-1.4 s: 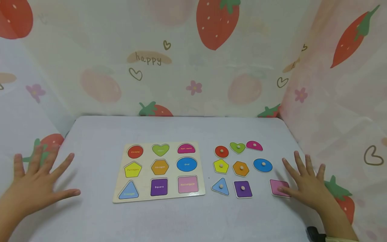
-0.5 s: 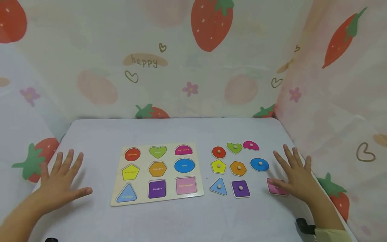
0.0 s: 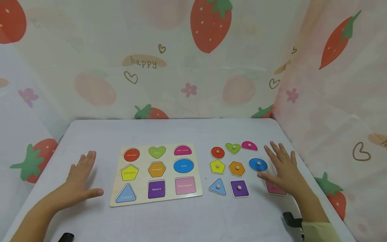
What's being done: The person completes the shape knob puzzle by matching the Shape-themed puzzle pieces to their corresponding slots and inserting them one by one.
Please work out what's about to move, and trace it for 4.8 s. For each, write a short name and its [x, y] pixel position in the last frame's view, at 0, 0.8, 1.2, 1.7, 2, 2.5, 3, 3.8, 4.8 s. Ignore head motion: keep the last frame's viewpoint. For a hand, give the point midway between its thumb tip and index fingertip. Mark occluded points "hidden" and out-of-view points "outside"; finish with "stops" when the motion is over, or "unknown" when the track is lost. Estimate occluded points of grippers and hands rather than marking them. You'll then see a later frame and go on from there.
red circle puzzle piece: [217, 153] [217, 153] [217, 153] [217, 153] [217, 153] [217, 153] [217, 152] [208, 144] [160, 145]
left hand: [106, 168] [115, 174] [117, 178] [119, 182] [120, 184] stops
right hand: [254, 158] [237, 151] [226, 147] [216, 144] [214, 145] [211, 148] [212, 149] [203, 142] [159, 143]

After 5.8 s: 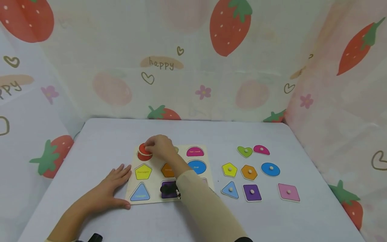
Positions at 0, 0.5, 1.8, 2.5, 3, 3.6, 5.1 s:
right hand: [147, 145] [144, 149] [147, 148] [176, 145] [200, 146] [229, 136] [239, 147]

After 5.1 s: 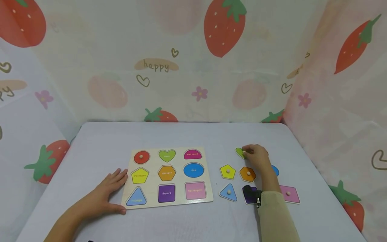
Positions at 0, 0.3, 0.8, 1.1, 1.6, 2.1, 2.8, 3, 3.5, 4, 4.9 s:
green heart puzzle piece: [242, 153] [243, 152] [242, 153] [242, 149] [237, 144] [222, 144] [193, 146] [185, 147] [173, 151] [166, 155] [167, 155]
right hand: [237, 148] [238, 149] [239, 148] [238, 146] [233, 141] [219, 141] [193, 143] [185, 144] [174, 147] [167, 151] [166, 152]

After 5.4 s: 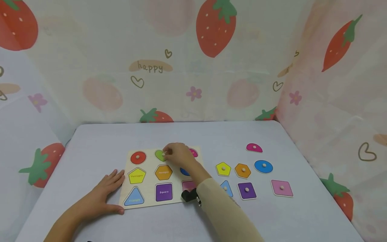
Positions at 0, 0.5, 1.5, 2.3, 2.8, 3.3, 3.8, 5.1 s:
magenta semicircle puzzle piece: [254, 148] [254, 148] [254, 148] [254, 148] [254, 148] [254, 147] [254, 143] [229, 134]
right hand: [164, 152] [171, 153] [195, 149] [244, 134] [247, 142] [247, 144] [249, 140] [224, 132]

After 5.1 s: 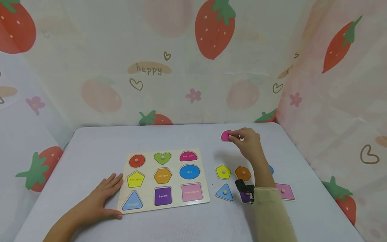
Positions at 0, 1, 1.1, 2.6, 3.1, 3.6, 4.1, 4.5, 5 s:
magenta semicircle puzzle piece: [229, 136] [193, 147] [191, 148] [187, 156] stops
right hand: [224, 135] [191, 145] [190, 146] [185, 152] [185, 152] [185, 149] [198, 155] [211, 161] [219, 165]

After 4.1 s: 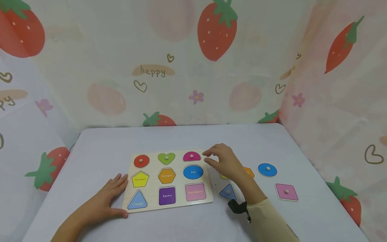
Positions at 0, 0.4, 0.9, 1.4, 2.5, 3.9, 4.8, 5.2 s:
yellow pentagon puzzle piece: [225, 175] [225, 175] [225, 175] [227, 172] [221, 167] [164, 169] [139, 177] [139, 180]
right hand: [201, 155] [214, 161] [222, 165] [221, 168] [216, 163] [164, 167] [142, 172] [140, 174]

